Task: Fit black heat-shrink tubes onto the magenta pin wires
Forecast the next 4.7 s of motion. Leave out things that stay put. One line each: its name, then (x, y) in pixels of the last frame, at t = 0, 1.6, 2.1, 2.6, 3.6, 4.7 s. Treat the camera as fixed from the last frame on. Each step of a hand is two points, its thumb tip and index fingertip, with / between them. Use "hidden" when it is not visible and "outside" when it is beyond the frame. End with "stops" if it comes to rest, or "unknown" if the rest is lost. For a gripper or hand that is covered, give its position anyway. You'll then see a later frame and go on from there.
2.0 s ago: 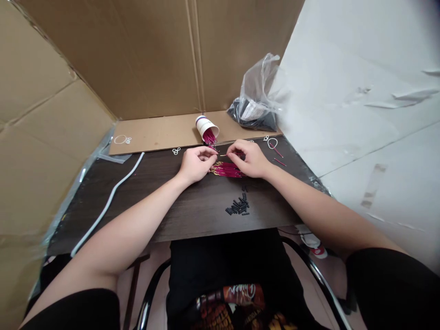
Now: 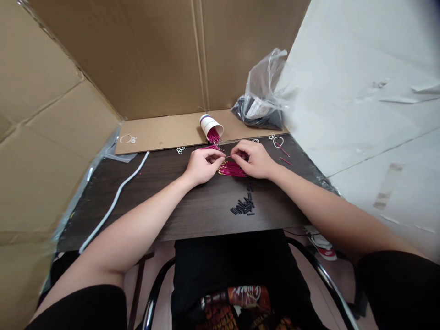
magenta pin wire: (231, 157) (233, 156) (234, 155) (232, 156) (228, 157) (209, 152)
left hand: (225, 159)/(226, 158) (225, 161)/(226, 161) (225, 161)/(226, 161) (224, 159)/(225, 159) (227, 162)/(226, 152) (209, 157)/(207, 157)

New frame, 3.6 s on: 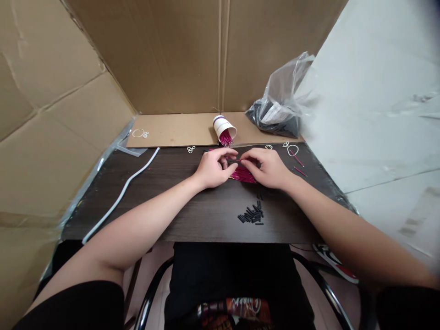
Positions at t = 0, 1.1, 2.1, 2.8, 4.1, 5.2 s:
magenta pin wire: (240, 160) (220, 153) hidden hidden hidden hidden
left hand: (238, 166)/(238, 156) (219, 159)/(217, 158) (251, 196)/(254, 198) (250, 193)/(251, 195) (232, 157)/(232, 159) (234, 160)/(235, 162)
right hand: (243, 161)/(241, 164) (243, 168)/(241, 170) (249, 160)/(250, 161) stops

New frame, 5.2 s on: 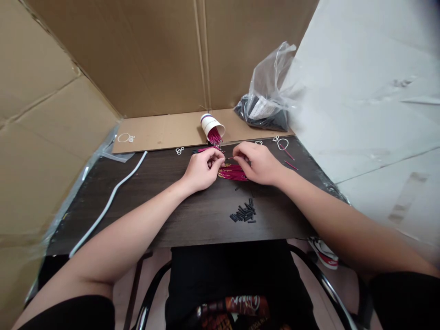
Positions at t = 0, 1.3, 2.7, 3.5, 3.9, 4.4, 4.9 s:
magenta pin wire: (232, 158) (232, 157) (231, 157) (212, 153) hidden hidden hidden
black heat-shrink tube: (236, 189) (236, 189) (236, 189) (236, 189) (232, 177) (226, 164) (222, 153)
left hand: (223, 160)/(224, 161) (225, 160)/(225, 161) (224, 161)/(224, 162) (209, 156)/(207, 155) (241, 188)/(240, 186) (234, 180)/(233, 182) (220, 154)/(221, 151)
right hand: (238, 158)/(237, 160) (234, 159)/(236, 162) (233, 162)/(234, 154) (234, 167)/(236, 170) (237, 165)/(236, 166) (237, 163)/(238, 165) (236, 155)/(232, 158)

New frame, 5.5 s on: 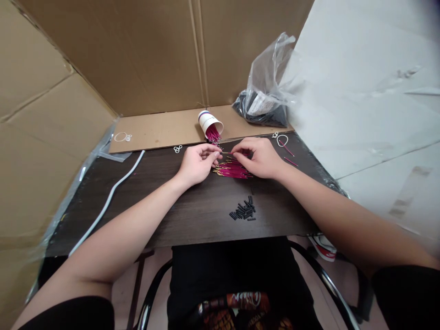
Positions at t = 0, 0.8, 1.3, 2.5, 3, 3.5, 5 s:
magenta pin wire: (231, 153) (231, 156) (230, 158) (211, 151) hidden hidden hidden
magenta pin wire: hidden hidden hidden (238, 155) (238, 143) (234, 147) (238, 148)
left hand: (221, 154)/(222, 152) (225, 157)/(226, 155) (228, 162)/(228, 152) (206, 156)/(205, 158) (234, 179)/(233, 181) (248, 192)/(259, 187) (264, 219)/(274, 196)
right hand: (235, 154)/(232, 158) (234, 156)/(232, 160) (232, 158)/(229, 161) (242, 155)/(242, 158) (240, 145)/(237, 148) (238, 148)/(234, 151) (241, 149)/(239, 153)

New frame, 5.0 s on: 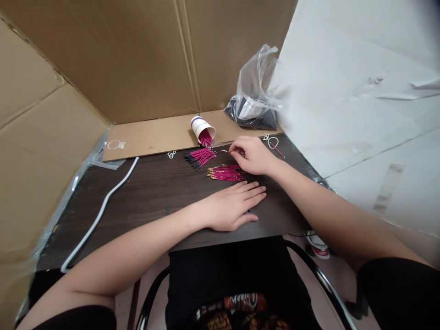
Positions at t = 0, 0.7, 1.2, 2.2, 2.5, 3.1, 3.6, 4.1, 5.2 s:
magenta pin wire: (230, 152) (230, 153) (226, 153) (226, 161) (226, 162) (225, 162) (225, 161) (224, 161) (204, 155)
black heat-shrink tube: hidden hidden (217, 154) (221, 160) (222, 161) (222, 161) (223, 161) (221, 160) hidden
left hand: (258, 221)/(267, 198) (240, 194)/(242, 197) (214, 157)/(216, 155) (220, 163)/(221, 161) (222, 163)/(222, 162) (221, 163)/(222, 161) (223, 163)/(223, 162) (220, 163)/(220, 162) (197, 160)/(194, 160)
right hand: (234, 153)/(231, 157) (234, 154)/(232, 157) (230, 154)/(228, 157) (230, 160)/(226, 164) (230, 160)/(226, 165) (229, 161)/(227, 165) (228, 161)/(227, 166) (227, 161)/(225, 162) (234, 164)/(237, 167)

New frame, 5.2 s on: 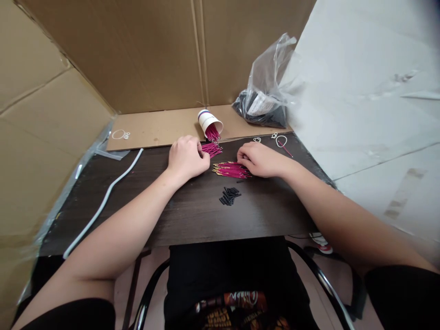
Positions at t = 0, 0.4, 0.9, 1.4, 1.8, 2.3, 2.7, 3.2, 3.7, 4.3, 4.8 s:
magenta pin wire: hidden hidden hidden (235, 150) (233, 148) (232, 152) (233, 150) (232, 152) (231, 154) (229, 156) (209, 150)
black heat-shrink tube: (239, 182) (234, 173) (228, 162) (222, 151) (222, 148) (225, 152) (225, 152) (226, 154) (227, 155) hidden hidden
left hand: (202, 154)/(199, 154) (239, 179)/(240, 179) (240, 183)/(240, 185) (222, 152)/(221, 154) (222, 151)/(222, 150) (224, 154)/(226, 153) (221, 154)/(224, 153) (223, 155)/(226, 154) (225, 156)/(227, 155) (227, 158)/(227, 159) (204, 153)/(203, 154)
right hand: (239, 160)/(242, 164) (239, 160)/(241, 163) (240, 162)/(242, 164) (238, 150)/(236, 151) (236, 147)/(236, 151) (236, 151)/(235, 155) (237, 148)/(237, 153) (236, 151)/(235, 155) (234, 152)/(233, 157) (231, 155)/(230, 159) (236, 162)/(237, 162)

